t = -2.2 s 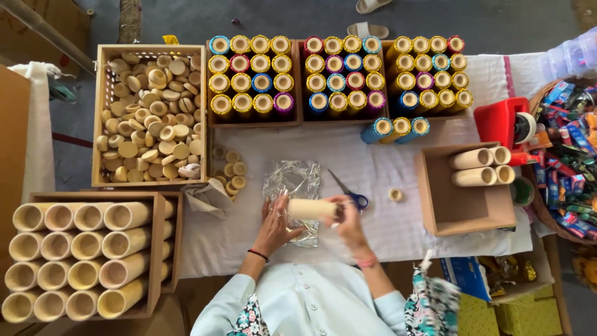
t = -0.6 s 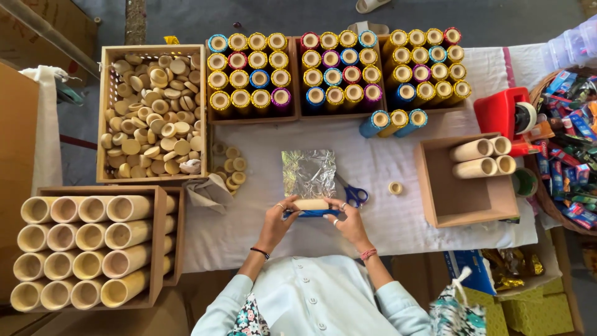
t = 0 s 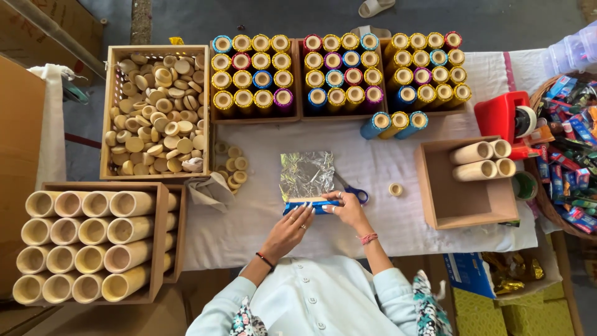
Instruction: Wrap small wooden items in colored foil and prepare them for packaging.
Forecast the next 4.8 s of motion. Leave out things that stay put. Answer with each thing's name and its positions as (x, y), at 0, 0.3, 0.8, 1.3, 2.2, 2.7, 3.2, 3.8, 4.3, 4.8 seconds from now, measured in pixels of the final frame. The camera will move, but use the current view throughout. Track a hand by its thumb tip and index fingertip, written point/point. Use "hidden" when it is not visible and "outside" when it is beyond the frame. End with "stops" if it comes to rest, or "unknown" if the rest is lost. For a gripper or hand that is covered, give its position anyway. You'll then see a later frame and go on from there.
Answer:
blue and silver foil sheet: (308, 181) (311, 182) (310, 183) (313, 186) (308, 203) (313, 211) (309, 204) (311, 198) (309, 198) (312, 194)
left hand: (302, 227)/(312, 211) (301, 217)/(306, 198) (300, 214)/(305, 194) (300, 213)/(305, 197) (296, 212)/(299, 199) (295, 210)/(300, 202) (299, 210)/(299, 208) (298, 202)/(308, 192) (303, 206)/(306, 190) (304, 203)/(305, 186)
right hand: (326, 208)/(323, 195) (325, 207)/(323, 196) (339, 179)/(347, 170) (325, 176)/(323, 169) (318, 215)/(315, 203) (322, 217)/(315, 204) (318, 211)/(315, 196) (322, 205)/(316, 192) (318, 210)/(312, 195) (317, 201)/(313, 185)

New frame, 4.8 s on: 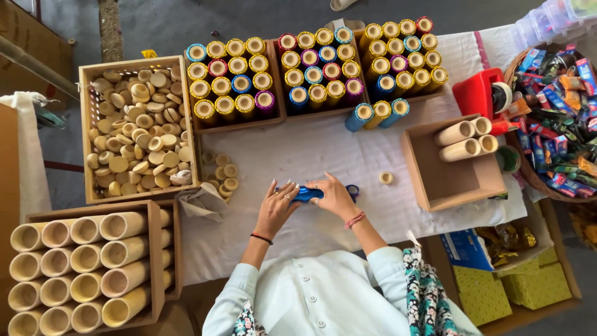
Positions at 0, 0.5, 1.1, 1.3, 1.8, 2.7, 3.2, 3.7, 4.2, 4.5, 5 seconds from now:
wooden tube: (306, 194) (308, 191) (299, 200) (298, 216) (309, 213) (307, 226) (308, 226) (310, 235) (307, 224) (293, 211) (293, 200)
blue and silver foil sheet: (306, 194) (308, 191) (297, 201) (298, 216) (309, 213) (306, 227) (308, 226) (310, 235) (307, 224) (294, 209) (293, 200)
left hand: (299, 204)/(298, 187) (296, 202)/(297, 185) (262, 190)/(262, 181) (281, 207)/(291, 210) (321, 238)/(307, 209) (322, 238)/(308, 211) (323, 244)/(309, 217) (322, 251)/(320, 228) (307, 226)/(313, 215) (272, 208)/(289, 198) (295, 211)/(281, 187)
right hand: (312, 200)/(307, 185) (308, 204)/(305, 185) (312, 208)/(308, 189) (311, 222)/(300, 208) (321, 219)/(325, 205) (313, 222)/(313, 214) (308, 218)/(311, 215) (315, 212)/(322, 214) (311, 199)/(310, 193) (308, 200)/(307, 199) (298, 213)/(304, 195)

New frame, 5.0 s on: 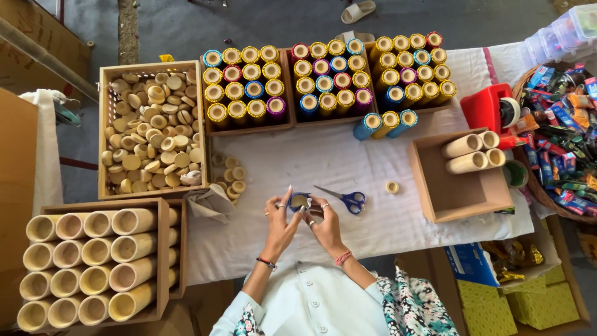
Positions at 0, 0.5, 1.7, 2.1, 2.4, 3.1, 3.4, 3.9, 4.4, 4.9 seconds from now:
left hand: (301, 214)/(287, 190) (312, 217)/(296, 186) (309, 205)/(301, 190) (304, 202)/(303, 191) (303, 204)/(303, 192) (296, 209)/(302, 194) (294, 210)/(300, 189) (279, 207)/(284, 186) (298, 210)/(300, 191) (297, 211)/(300, 199)
right hand: (304, 216)/(309, 198) (307, 209)/(319, 193) (318, 208)/(319, 198) (314, 209)/(313, 200) (313, 211)/(315, 193) (306, 208)/(306, 202) (302, 207)/(302, 197) (305, 209)/(301, 201) (307, 205)/(304, 199) (308, 213)/(305, 203)

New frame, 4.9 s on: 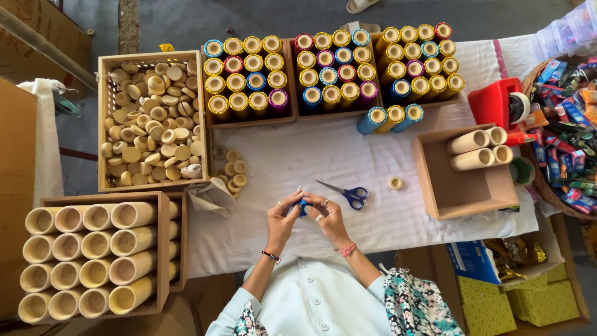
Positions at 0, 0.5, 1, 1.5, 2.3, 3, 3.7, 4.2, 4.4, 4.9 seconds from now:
left hand: (299, 206)/(301, 194) (294, 210)/(299, 199) (301, 218)/(302, 204) (289, 207)/(298, 199) (304, 203)/(301, 195) (290, 204)/(286, 198) (294, 205)/(289, 199) stops
right hand: (310, 208)/(307, 198) (307, 217)/(305, 201) (310, 217)/(307, 205) (315, 214)/(306, 204) (315, 211)/(319, 195) (525, 136)/(537, 130) (527, 122)/(528, 124) (535, 128)/(537, 126) (530, 133)/(542, 131) (524, 146)/(541, 148)

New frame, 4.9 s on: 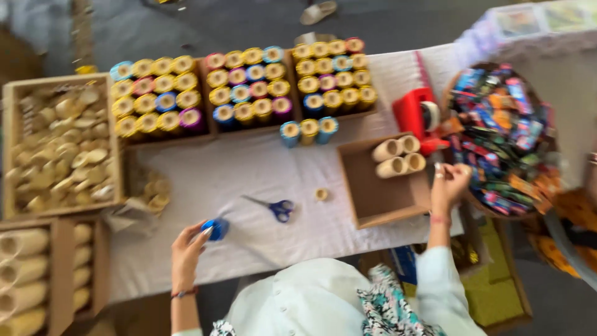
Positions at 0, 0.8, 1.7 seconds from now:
right hand: (436, 165)/(450, 168) (216, 236)/(220, 227) (211, 233)/(219, 227)

